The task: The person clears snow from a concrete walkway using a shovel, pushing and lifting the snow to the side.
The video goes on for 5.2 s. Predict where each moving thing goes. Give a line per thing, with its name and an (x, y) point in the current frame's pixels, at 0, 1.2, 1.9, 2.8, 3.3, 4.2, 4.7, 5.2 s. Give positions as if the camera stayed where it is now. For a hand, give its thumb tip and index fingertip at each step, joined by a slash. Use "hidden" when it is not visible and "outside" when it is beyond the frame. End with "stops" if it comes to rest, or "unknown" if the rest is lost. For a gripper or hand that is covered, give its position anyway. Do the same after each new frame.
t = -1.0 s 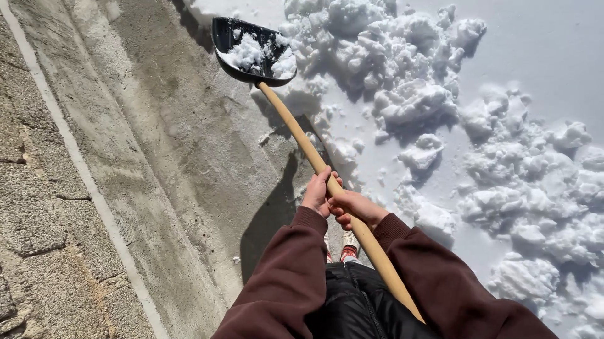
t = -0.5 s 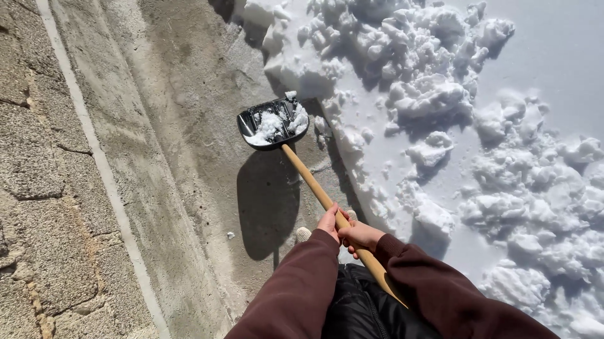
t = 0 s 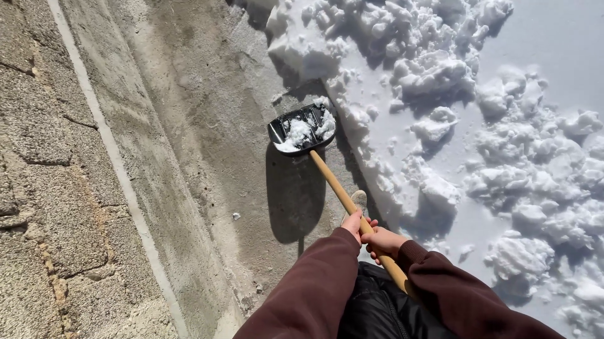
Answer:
black snow shovel with wooden handle: (328, 175) (327, 164) (320, 179) (358, 284) (347, 273) (327, 223) (308, 146) (289, 87)
left hand: (359, 208)/(363, 217) (348, 195)/(348, 193) (338, 209)/(336, 201) (378, 273)/(373, 267) (365, 246)/(364, 247) (347, 227)/(345, 230) (342, 192)/(347, 195) (333, 140)/(339, 141)
right hand: (360, 243)/(363, 241) (365, 226)/(370, 207) (330, 227)/(334, 207) outside outside outside (352, 258)/(355, 264) (334, 161)/(334, 177)

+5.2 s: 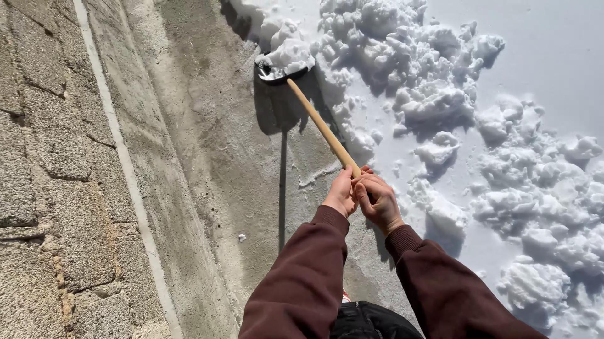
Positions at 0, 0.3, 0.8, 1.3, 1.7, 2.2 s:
black snow shovel with wooden handle: (314, 115) (318, 103) (331, 75) (320, 55) (301, 49) (287, 29)
left hand: (352, 164)/(357, 165) (358, 168)/(362, 170) (364, 126)/(370, 134) (344, 98)/(349, 100) (321, 78)/(321, 91) (301, 65)/(310, 67)
right hand: (359, 182)/(358, 198) (361, 182)/(369, 163) (379, 138)/(383, 132) (358, 104)/(366, 112) (317, 68)/(324, 80) (296, 55)/(303, 62)

